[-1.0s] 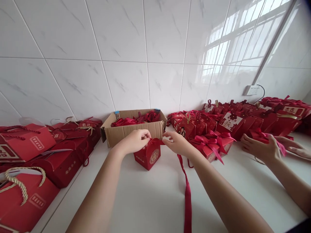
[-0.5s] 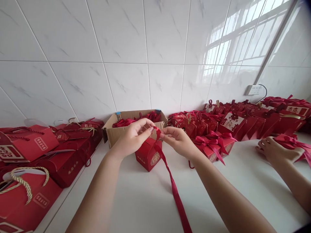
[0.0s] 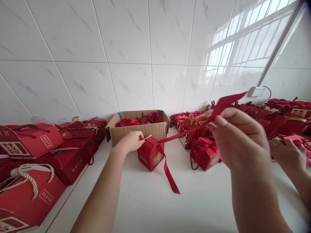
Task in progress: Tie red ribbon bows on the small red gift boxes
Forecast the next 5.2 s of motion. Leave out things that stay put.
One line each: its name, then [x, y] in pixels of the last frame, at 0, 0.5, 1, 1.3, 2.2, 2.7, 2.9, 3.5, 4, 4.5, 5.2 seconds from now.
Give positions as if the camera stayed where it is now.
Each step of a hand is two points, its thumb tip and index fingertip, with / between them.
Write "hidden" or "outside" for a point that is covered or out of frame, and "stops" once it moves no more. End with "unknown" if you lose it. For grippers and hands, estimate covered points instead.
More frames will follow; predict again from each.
small red gift box with gold lettering: [151, 154] [163, 161] [166, 164] [166, 165] [167, 167] [167, 166] [168, 167] [167, 166] stops
red satin ribbon: [177, 136] [185, 161] [183, 168] [183, 168] [185, 169] [186, 169] [186, 169] [176, 157] [175, 153] [166, 151] [168, 149]
left hand: [147, 141]/[143, 143] [155, 147]/[156, 145] [160, 150]/[160, 147] [159, 150]/[160, 147] [162, 146]/[157, 151] [156, 145]/[152, 152] [162, 144]/[153, 153] [148, 154]/[145, 155] [146, 141]/[143, 144] [154, 156]/[154, 154] [142, 134]/[134, 141]
right hand: [219, 120]/[217, 119] [173, 132]/[175, 138] [167, 148]/[173, 150] [167, 149]/[172, 151] [165, 149]/[166, 153] [164, 150]/[163, 153] [163, 149]/[162, 153] [166, 145]/[165, 150] [180, 158]/[184, 155] [180, 160]/[189, 152] [185, 147]/[201, 150]

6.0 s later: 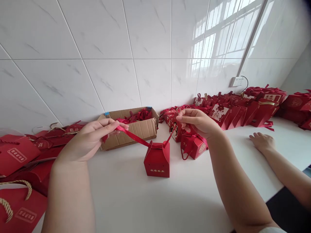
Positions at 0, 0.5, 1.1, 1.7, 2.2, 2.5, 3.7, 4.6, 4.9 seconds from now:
small red gift box with gold lettering: [157, 161] [158, 161] [159, 161] [165, 164] [160, 167] [164, 176] [153, 175] [150, 178] [150, 178]
red satin ribbon: [156, 146] [158, 145] [157, 146] [161, 149] [158, 151] [159, 155] [149, 156] [153, 129] [149, 140]
left hand: [119, 123]/[125, 127] [127, 121]/[133, 127] [108, 112]/[120, 117] [121, 122]/[119, 115] [128, 121]/[126, 116] [122, 121]/[118, 115] [123, 119]/[123, 119] [150, 127]/[148, 123] [148, 127]/[146, 126]
right hand: [178, 119]/[180, 119] [186, 109]/[184, 113] [189, 113]/[178, 110] [186, 109]/[182, 113] [188, 105]/[186, 115] [187, 102]/[185, 110] [175, 110]/[173, 113] [161, 124]/[151, 129] [161, 138]/[152, 143]

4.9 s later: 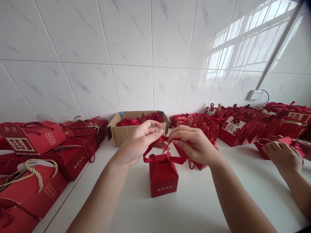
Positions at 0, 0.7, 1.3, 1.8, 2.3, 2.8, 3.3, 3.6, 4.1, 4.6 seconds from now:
small red gift box with gold lettering: [163, 177] [164, 180] [164, 178] [164, 179] [165, 180] [163, 180] [165, 184] [167, 188] [168, 185] [169, 186]
red satin ribbon: [164, 141] [162, 142] [162, 161] [164, 164] [165, 165] [163, 168] [165, 170] [173, 168] stops
left hand: [165, 130]/[163, 128] [127, 137]/[132, 136] [153, 165]/[149, 159] [156, 167]/[151, 177] [156, 168]/[143, 176] [153, 174]/[133, 173] [154, 176]/[146, 166] [169, 162]/[167, 157] [164, 154]/[160, 156] [159, 167]/[150, 176]
right hand: [176, 142]/[167, 145] [196, 133]/[199, 143] [174, 153]/[175, 158] [174, 155]/[182, 166] [174, 157]/[185, 166] [177, 164]/[189, 166] [184, 163]/[183, 167] [179, 167]/[172, 163] [172, 162]/[172, 167] [175, 163]/[173, 169]

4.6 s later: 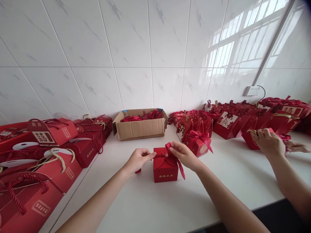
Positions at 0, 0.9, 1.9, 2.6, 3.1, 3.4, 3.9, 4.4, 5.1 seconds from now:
small red gift box with gold lettering: [165, 166] [164, 172] [164, 171] [160, 172] [159, 182] [160, 181] [161, 182] [161, 177] [161, 177]
red satin ribbon: [168, 151] [163, 152] [162, 154] [159, 155] [160, 163] [161, 168] [161, 166] stops
left hand: [157, 152]/[150, 160] [152, 145]/[149, 151] [159, 155]/[160, 157] [153, 152]/[152, 153] [156, 160]/[157, 162] [156, 162]/[158, 164] [155, 162]/[159, 163] [150, 161]/[153, 164] [155, 161]/[157, 163]
right hand: [169, 148]/[168, 153] [164, 149]/[168, 162] [166, 155]/[161, 156] [158, 158]/[158, 163] [163, 161]/[160, 163] [171, 158]/[173, 162] [163, 160]/[160, 158] [169, 163]/[156, 172] [170, 161]/[158, 167]

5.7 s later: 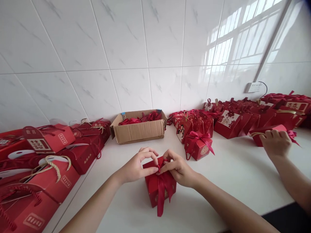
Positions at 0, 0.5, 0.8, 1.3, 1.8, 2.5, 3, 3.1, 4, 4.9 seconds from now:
left hand: [158, 168]/[156, 167] [158, 172]/[155, 172] [156, 161]/[157, 170] [157, 169]/[160, 168] [159, 168]/[158, 169] [156, 166]/[157, 169] [158, 164]/[157, 168] [158, 165]/[157, 170] [151, 165]/[154, 168] [156, 170]/[155, 170]

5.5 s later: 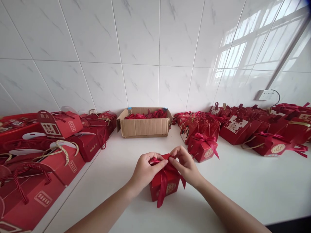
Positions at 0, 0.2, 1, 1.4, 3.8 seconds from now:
small red gift box with gold lettering: [164, 180] [165, 180] [166, 181] [166, 182] [267, 152]
red satin ribbon: [164, 167] [165, 168] [167, 167] [167, 166] [271, 141]
left hand: [168, 160]/[166, 164] [168, 163]/[165, 165] [170, 163]/[161, 165] [170, 165]/[161, 166] [159, 168]/[156, 136]
right hand: [171, 158]/[174, 158] [172, 156]/[177, 154] [174, 153]/[181, 152] [176, 162]/[173, 150] [247, 186]/[247, 177]

